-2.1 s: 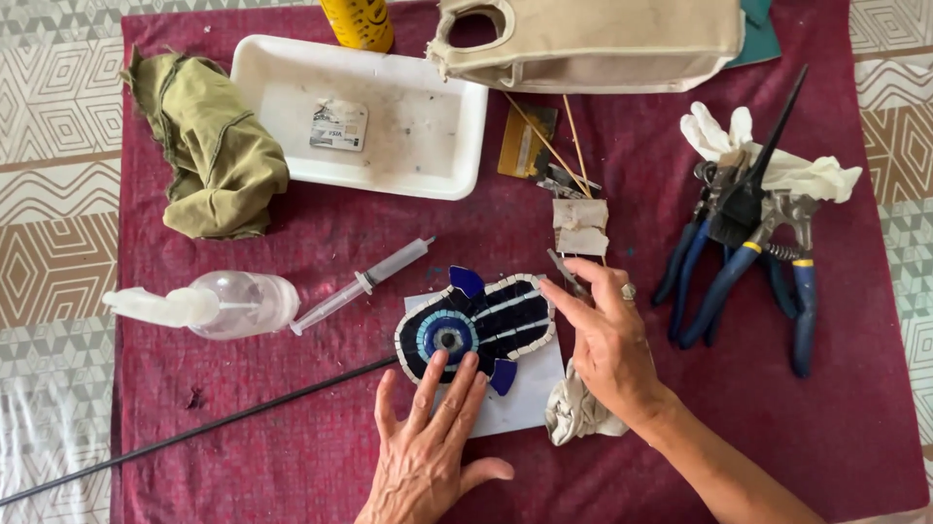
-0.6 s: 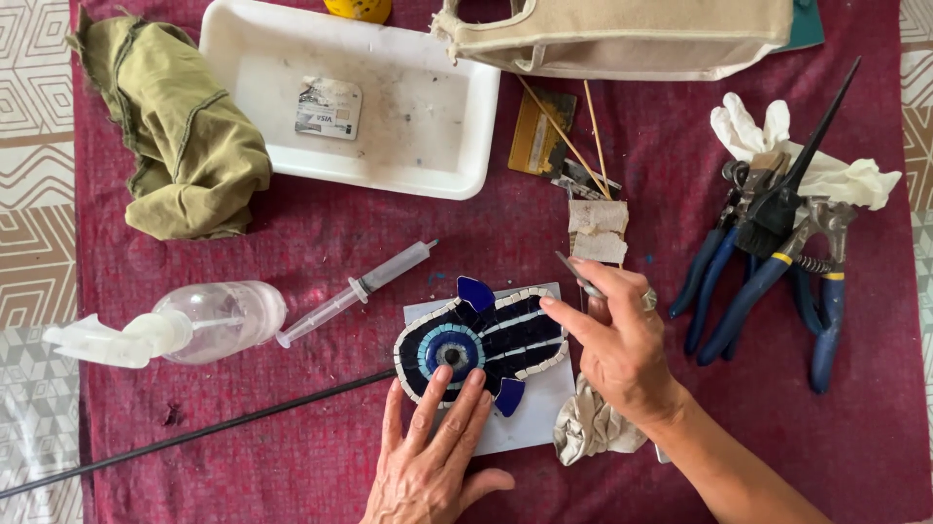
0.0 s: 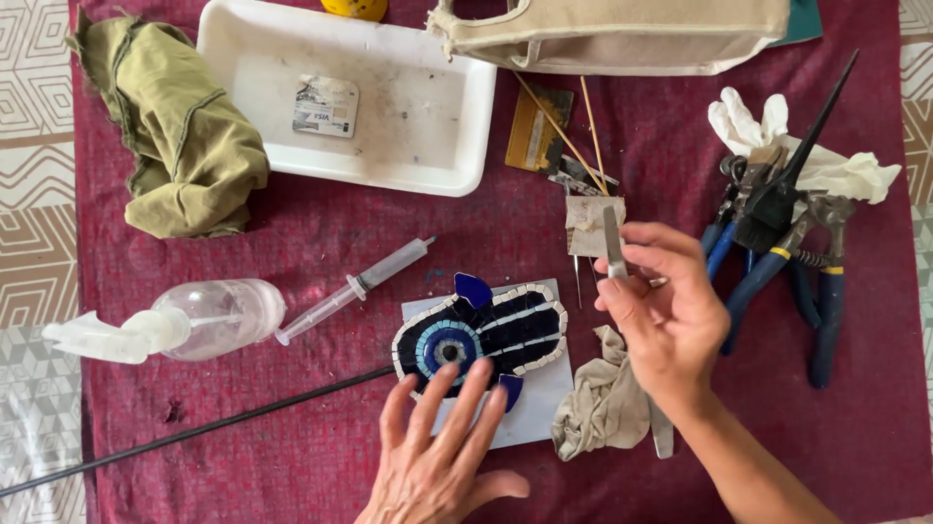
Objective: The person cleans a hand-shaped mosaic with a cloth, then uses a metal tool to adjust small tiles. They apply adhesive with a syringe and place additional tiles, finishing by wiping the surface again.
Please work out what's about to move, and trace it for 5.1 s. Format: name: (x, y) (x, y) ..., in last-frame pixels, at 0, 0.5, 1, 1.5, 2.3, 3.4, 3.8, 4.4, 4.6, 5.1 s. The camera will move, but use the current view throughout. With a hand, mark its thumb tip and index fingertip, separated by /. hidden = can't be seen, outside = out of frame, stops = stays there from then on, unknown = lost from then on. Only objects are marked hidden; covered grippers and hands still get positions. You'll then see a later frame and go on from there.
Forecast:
flat metal tweezers: (614, 245) (599, 281) (605, 285) (619, 292) (636, 287) (620, 299) (652, 285) (620, 295) (662, 306) (617, 295)
left hand: (535, 486)/(501, 390) (565, 428)/(541, 322) (558, 438)/(526, 338) (542, 455)/(505, 351) (579, 460)/(554, 353) (591, 437)/(571, 335) (557, 466)/(531, 377) (528, 464)/(509, 375) (528, 465)/(516, 383) (511, 428)/(447, 331)
right hand: (608, 280)/(623, 254) (592, 303)/(595, 274) (605, 300)/(609, 282) (616, 302)/(620, 285) (632, 295)/(591, 295) (613, 305)/(588, 308) (643, 291)/(607, 303) (608, 304)/(581, 304) (668, 285)/(632, 288) (606, 300)/(564, 298)

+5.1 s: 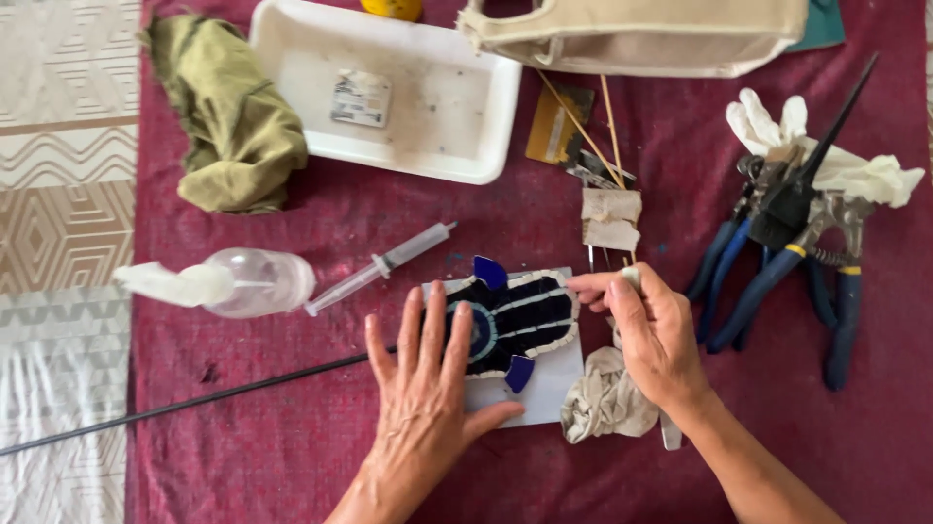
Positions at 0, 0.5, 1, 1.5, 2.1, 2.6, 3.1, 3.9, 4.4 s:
hand-shaped mosaic on a black rod: (497, 323) (489, 328) (464, 340) (459, 336) (454, 337) (439, 346) stops
flat metal tweezers: (628, 278) (615, 288) (617, 304) (586, 313) (610, 297) (589, 341) (541, 322) (535, 323) (538, 293)
left hand: (522, 409)/(464, 308) (517, 391)/(483, 294) (511, 415)/(495, 326) (549, 414)/(519, 331) (560, 459)/(520, 355) (525, 486)/(523, 436) (490, 481)/(507, 456) (420, 392)/(436, 366) (440, 151)/(422, 150)
right hand: (617, 281)/(577, 282) (601, 291)/(568, 289) (601, 307)/(576, 325) (574, 319)/(548, 323) (602, 300)/(583, 328) (626, 307)/(591, 325) (569, 327)/(573, 318) (566, 347)/(556, 325) (568, 317)/(560, 299)

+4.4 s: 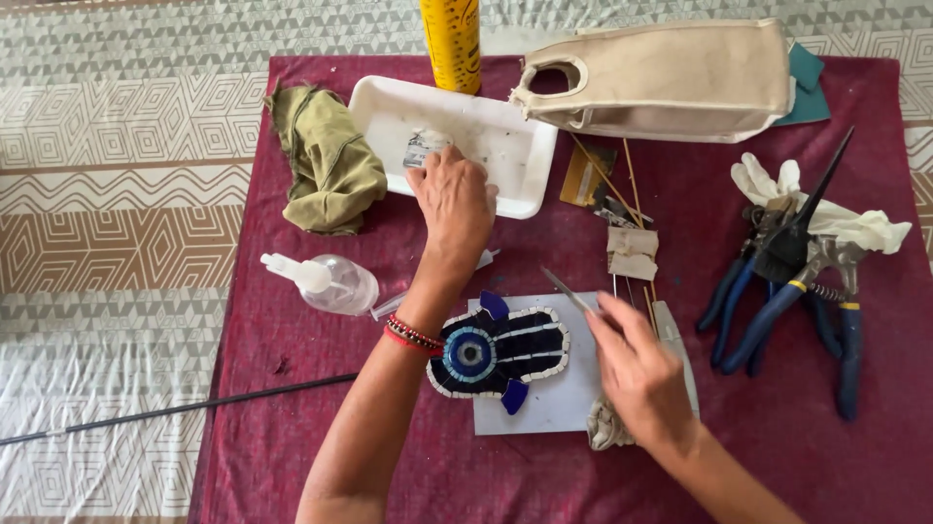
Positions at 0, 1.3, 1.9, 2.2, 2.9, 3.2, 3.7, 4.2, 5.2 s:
flat metal tweezers: (576, 298) (533, 271) stops
clear plastic syringe: (394, 303) (394, 303) (394, 303) (394, 303) (394, 303) (394, 303) (433, 285) (571, 216) (591, 216)
tiny white mosaic tile: hidden hidden hidden (508, 296) (511, 342) hidden hidden hidden hidden
thin metal pin: (497, 251) (497, 251) (497, 251) (497, 251) (497, 251) (497, 251) hidden hidden (507, 273)
left hand: (492, 191)/(477, 190) (468, 201)/(468, 194) (490, 251)/(490, 230) (512, 319)/(513, 301) (505, 357)/(511, 349) (491, 353)/(496, 355) (485, 370)/(482, 369) (468, 311)/(462, 308) (501, 286)/(499, 292)
right hand: (600, 326)/(593, 308) (479, 192)/(486, 189) (501, 242)/(503, 238) (513, 306)/(506, 308) (520, 351)/(514, 341) (517, 356)/(507, 337) (449, 284)/(416, 281) (519, 248)/(524, 219) (551, 236)/(563, 213)

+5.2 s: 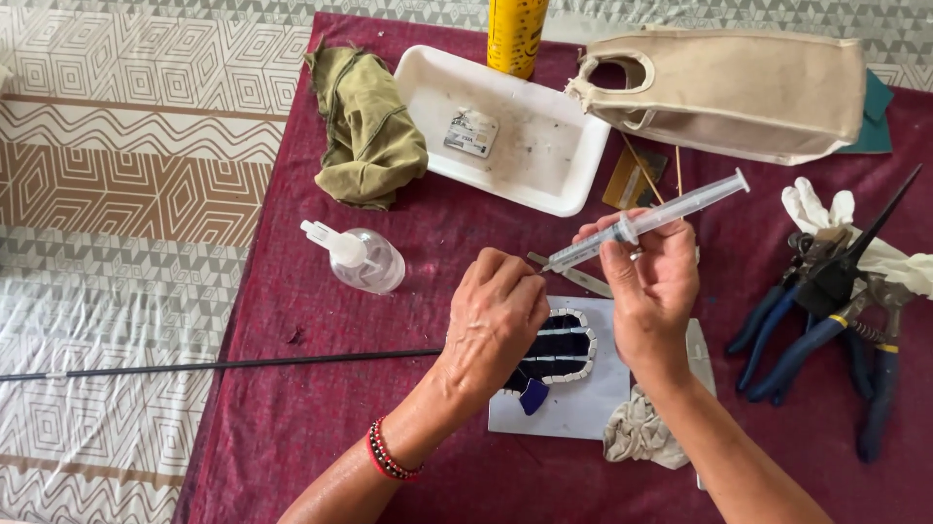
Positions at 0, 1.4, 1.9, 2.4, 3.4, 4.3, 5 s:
hand-shaped mosaic on a black rod: (536, 349) (536, 349) (536, 349) (536, 349) (520, 339) stops
clear plastic syringe: (641, 224) (653, 219) (677, 209) (690, 206) (705, 310) (676, 318) (667, 321)
thin metal pin: (541, 271) (538, 252) (545, 273) (553, 295) stops
left hand: (541, 285)/(537, 290) (513, 276)/(518, 274) (528, 304)/(531, 302) (539, 313)/(545, 312) (532, 405)/(527, 410) (499, 365)/(497, 376) (492, 360)/(493, 363)
right hand: (608, 241)/(624, 218) (612, 231)/(637, 218) (634, 222)/(662, 207) (650, 218)/(675, 206) (794, 332)/(679, 333) (770, 307)/(674, 340) (737, 298)/(670, 338)

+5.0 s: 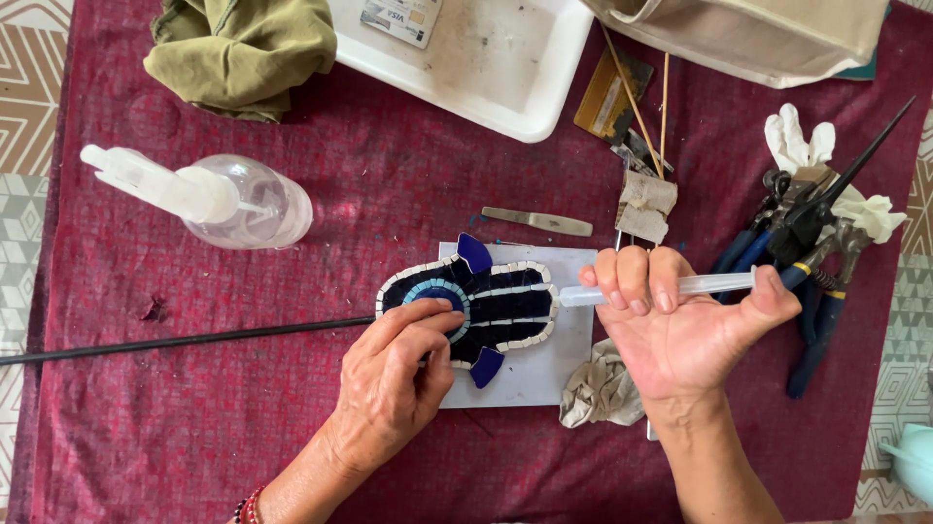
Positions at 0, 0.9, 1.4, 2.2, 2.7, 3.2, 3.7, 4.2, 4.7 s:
clear plastic syringe: (663, 288) (651, 296) (647, 300) (641, 302) (638, 305) (636, 305) (634, 305) (631, 308) (644, 306)
right hand: (774, 270)/(674, 315) (746, 280)/(662, 324) (747, 291)/(660, 328) (729, 297)/(653, 330) (724, 300)/(651, 334) (722, 304)/(650, 335) (717, 300)/(649, 333) (710, 310)/(648, 336) (743, 301)/(660, 332)

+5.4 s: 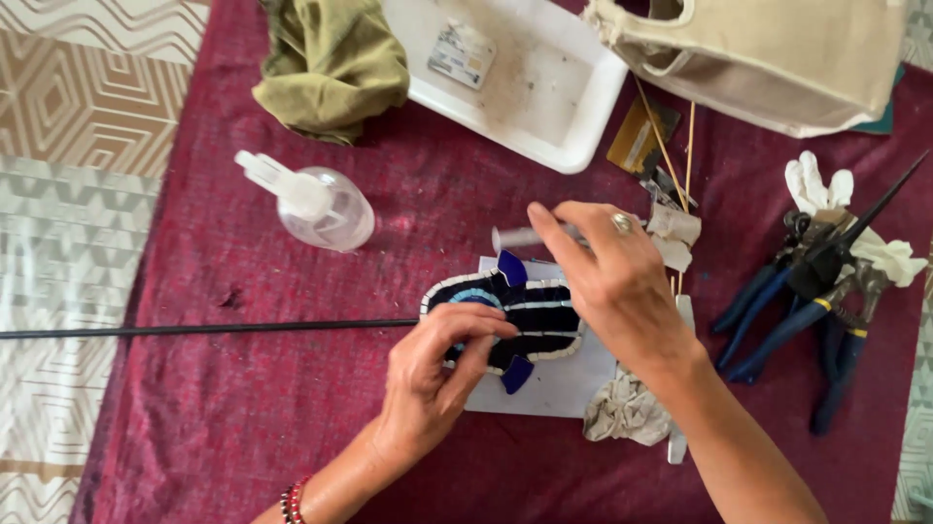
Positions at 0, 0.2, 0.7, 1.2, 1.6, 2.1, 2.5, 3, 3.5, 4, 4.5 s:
hand-shaped mosaic on a black rod: (503, 316) (503, 316) (503, 316) (503, 316) (503, 316) (503, 316) (503, 316) (488, 297) (490, 296) (498, 294) (500, 293)
clear plastic syringe: (542, 236) (530, 214) (549, 211) stops
tiny white mosaic tile: hidden hidden (530, 336) (539, 343) (538, 335) (546, 341) (562, 320) (578, 299) stops
left hand: (486, 334)/(503, 333) (502, 339)/(515, 341) (520, 339)/(526, 337) (531, 340)/(543, 345) (534, 347)/(535, 354) (541, 342)/(545, 351) (509, 324)/(515, 295) (454, 312)/(443, 273) stops
right hand: (567, 233)/(539, 202) (549, 219)/(530, 203) (535, 354)/(535, 333) (552, 355)/(541, 338) (549, 358)/(537, 340) (553, 352)/(547, 338) (606, 314)/(606, 305) (582, 310)/(580, 298) (581, 307)/(580, 297) (595, 323)/(596, 311) (586, 328)/(582, 313)

